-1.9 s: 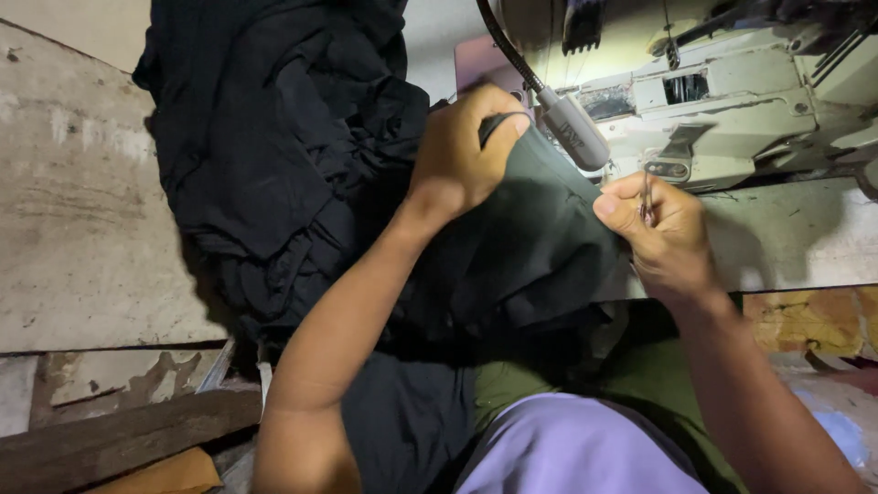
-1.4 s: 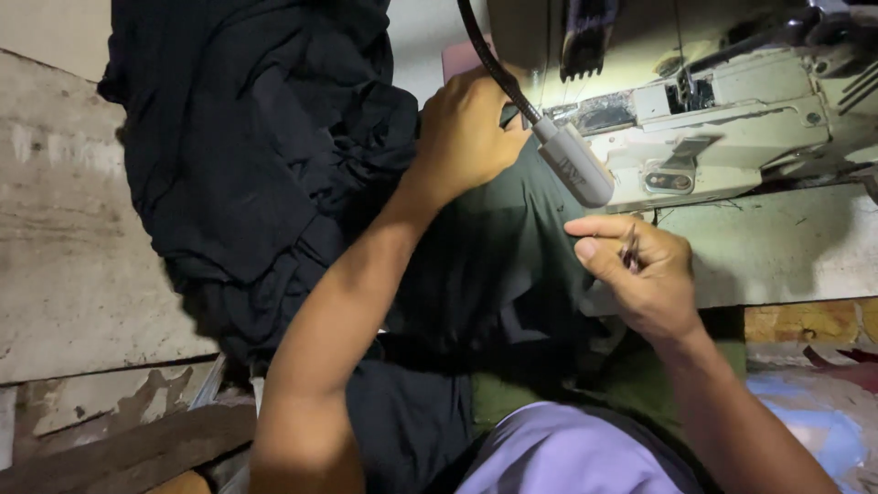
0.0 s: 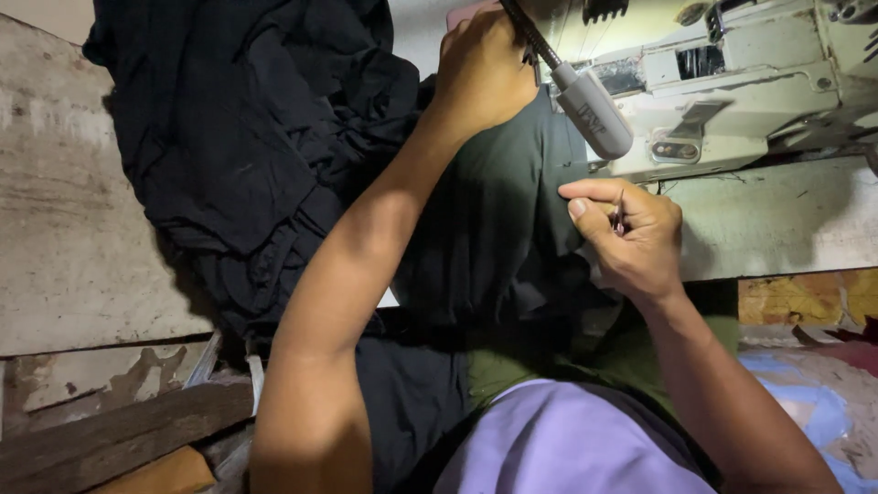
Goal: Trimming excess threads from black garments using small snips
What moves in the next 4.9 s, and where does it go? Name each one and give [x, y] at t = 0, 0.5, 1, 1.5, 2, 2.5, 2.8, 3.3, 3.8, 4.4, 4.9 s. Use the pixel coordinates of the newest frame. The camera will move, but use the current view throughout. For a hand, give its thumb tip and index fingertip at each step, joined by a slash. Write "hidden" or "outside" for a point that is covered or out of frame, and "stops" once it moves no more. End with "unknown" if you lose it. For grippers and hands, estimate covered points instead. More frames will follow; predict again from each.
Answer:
black garment: [494, 220] [501, 215] [500, 215] [502, 216] [503, 215] [507, 220] [507, 219] [514, 205] [504, 238] [523, 238] [522, 229]
pink thread snips: [619, 220] [620, 213] [619, 210] [621, 211] [623, 208] [629, 213] [625, 211] [622, 209] [605, 227] [619, 248] [624, 239]
left hand: [521, 54]/[521, 48] [523, 50]/[525, 45] [522, 53]/[528, 39] [525, 54]/[536, 38] [523, 54]/[529, 44] [529, 68]/[533, 44] [530, 71]/[531, 44] [492, 231]/[463, 207] [499, 172]/[507, 168] [512, 166]/[505, 147] [510, 170]/[514, 126]
right hand: [575, 204]/[569, 193] [578, 200]/[571, 188] [578, 198]/[571, 188] [578, 197]/[571, 187] [579, 195]/[571, 186] [585, 195]/[577, 186] [582, 197]/[576, 185] [581, 197]/[573, 183] [563, 217]/[556, 204] [567, 230]/[558, 218] [582, 225]/[575, 213]

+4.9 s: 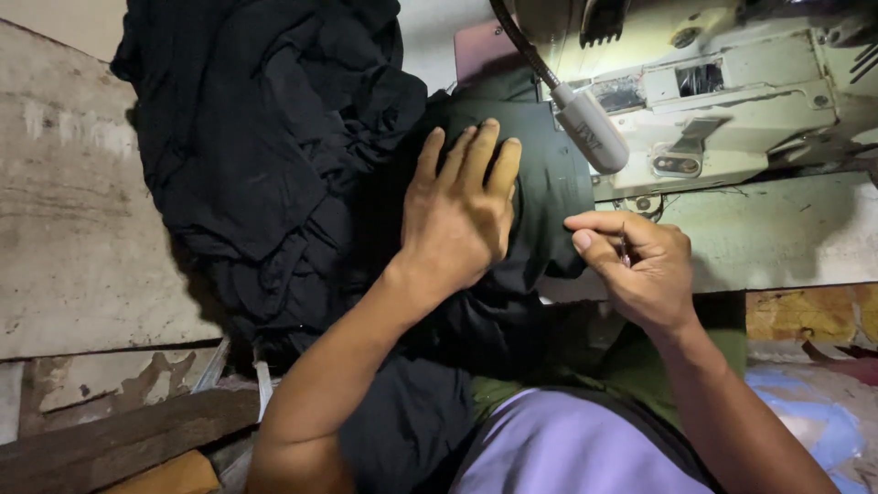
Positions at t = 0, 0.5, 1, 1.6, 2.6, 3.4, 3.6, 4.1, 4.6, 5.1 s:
black garment: [521, 240] [521, 239] [511, 256] [497, 258] [494, 258] [507, 229] [498, 229] [515, 257] [510, 242] [503, 227]
pink thread snips: [621, 251] [623, 247] [622, 243] [632, 172] [631, 173] [635, 195] [633, 211] [631, 228] [633, 226] [629, 221]
left hand: [510, 183]/[514, 142] [506, 166]/[515, 134] [559, 146]/[539, 153] [531, 157]/[533, 163] [526, 150]/[524, 161] [482, 217]/[455, 194] [441, 216]/[437, 196] [534, 183]/[548, 158] [507, 159]/[530, 143] [486, 144]/[531, 121]
right hand: [581, 237]/[573, 225] [583, 229]/[577, 219] [583, 227]/[574, 216] [605, 189]/[624, 163] [604, 168]/[616, 163] [596, 189]/[599, 201] [576, 209]/[590, 232] [567, 233]/[572, 220] [582, 230]/[583, 221] [574, 217]/[584, 208]

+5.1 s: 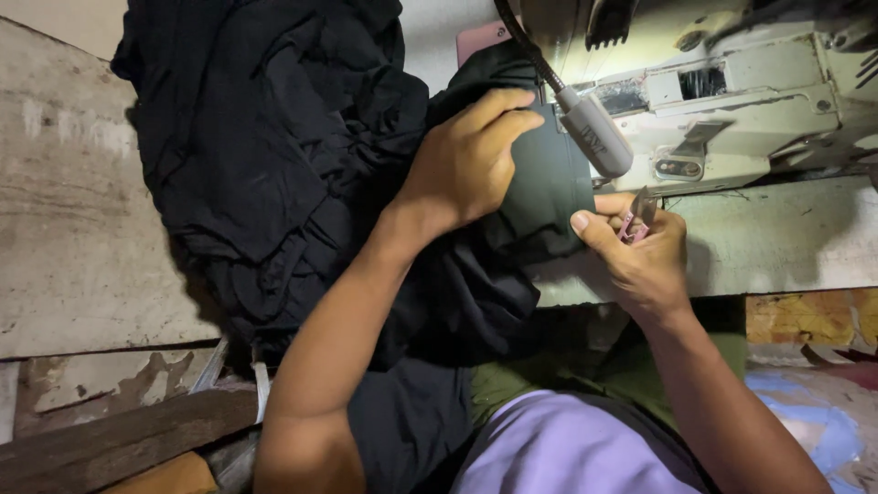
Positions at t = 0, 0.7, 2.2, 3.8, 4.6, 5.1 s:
black garment: [508, 226] [506, 221] [476, 214] [490, 242] [467, 228] [465, 266]
pink thread snips: [635, 221] [627, 211] [623, 190] hidden hidden [628, 197]
left hand: [491, 143]/[537, 120] [489, 124]/[536, 99] [586, 430]/[630, 405] [538, 99]/[527, 94] [472, 75]/[481, 64] [454, 187]/[475, 199]
right hand: [580, 217]/[589, 208] [574, 200]/[583, 203] [575, 181]/[584, 220] unknown

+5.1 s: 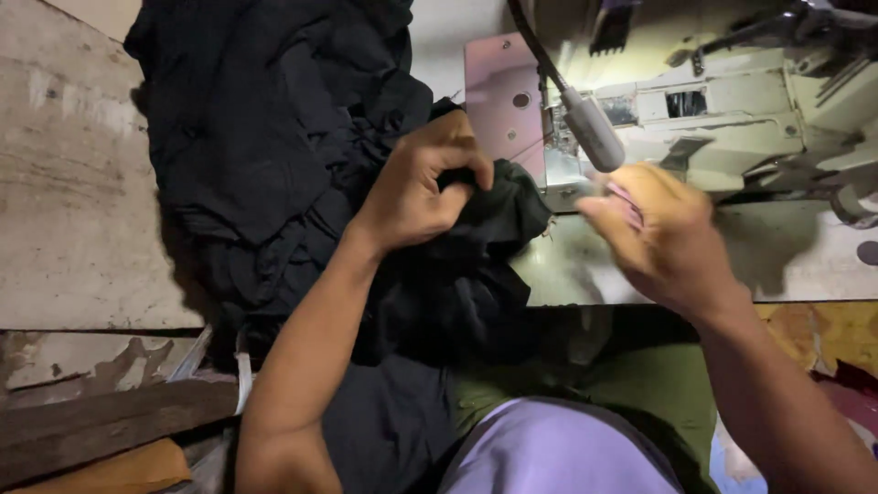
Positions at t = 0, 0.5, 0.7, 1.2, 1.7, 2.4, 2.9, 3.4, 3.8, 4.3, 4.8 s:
black garment: [466, 254] [449, 267] [451, 264] [485, 233] [489, 236] [512, 246] [514, 242] [494, 258] [507, 272] [517, 259] [524, 263]
pink thread snips: [620, 199] [526, 166] [558, 178] [685, 190] [665, 187] [615, 186] [626, 193] [576, 263] [610, 214] [644, 210] [609, 201]
left hand: [461, 179]/[480, 189] [450, 200]/[481, 207] [449, 190]/[473, 196] [447, 144]/[440, 137] [530, 139]/[511, 149] [556, 132]/[558, 143] [557, 138]/[548, 152] [490, 143]/[496, 129] [528, 170]/[514, 152] [522, 154]/[508, 140] [542, 166]/[525, 154]
right hand: [584, 205]/[607, 202] [534, 200]/[533, 156] [540, 186]/[552, 165] [645, 189]/[672, 205] [634, 173]/[637, 185] [591, 184]/[612, 206] [598, 180]/[608, 200] [581, 272]/[567, 247] [560, 205]/[588, 170] [631, 194]/[615, 184] [586, 192]/[589, 208]

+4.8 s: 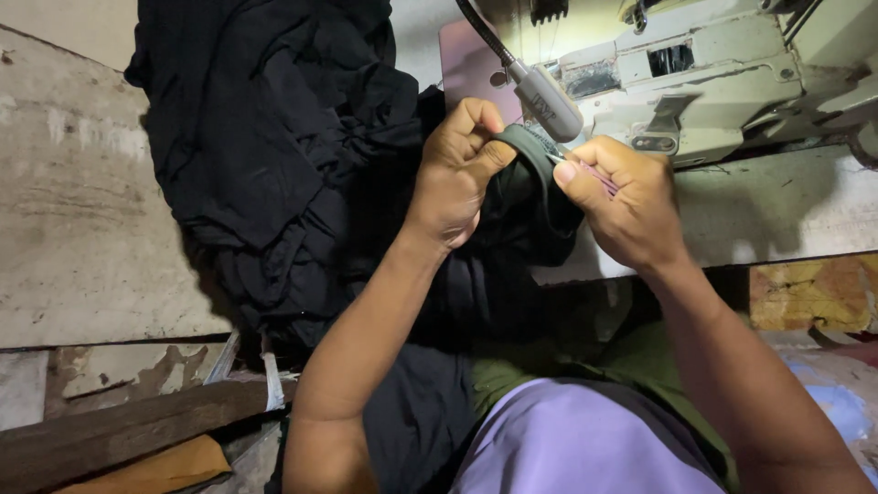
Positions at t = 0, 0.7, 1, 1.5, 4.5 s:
black garment: [508, 244] [507, 246] [477, 242] [437, 258] [449, 331]
pink thread snips: [587, 173] [589, 176] [706, 153] [667, 227] [705, 237]
left hand: [517, 145]/[497, 134] [509, 149]/[493, 135] [448, 147]/[430, 123] [395, 175]/[384, 157] [361, 244]/[359, 246]
right hand: [562, 166]/[569, 182] [548, 170]/[572, 182] [662, 137]/[668, 170] [645, 205]/[659, 217] [624, 182]/[649, 198]

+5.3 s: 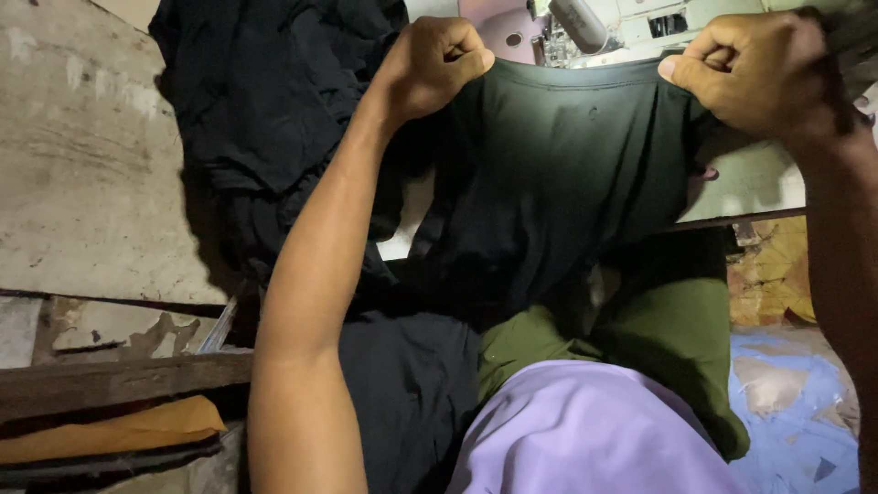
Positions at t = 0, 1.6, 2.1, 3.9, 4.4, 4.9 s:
black garment: [556, 185] [583, 162] [564, 172] [360, 174] [275, 233] [424, 329]
pink thread snips: [708, 173] [734, 133] [610, 113] [726, 180] stops
left hand: [486, 58]/[461, 74] [534, 47]/[536, 65] [541, 47]/[543, 62] [260, 243]/[249, 201] [244, 385]/[251, 381] [253, 412]/[268, 408]
right hand: [667, 65]/[688, 71] [739, 127]/[746, 169] [591, 121]/[604, 110] [533, 169]/[527, 168] [400, 142]/[398, 131] [584, 294]/[536, 300]

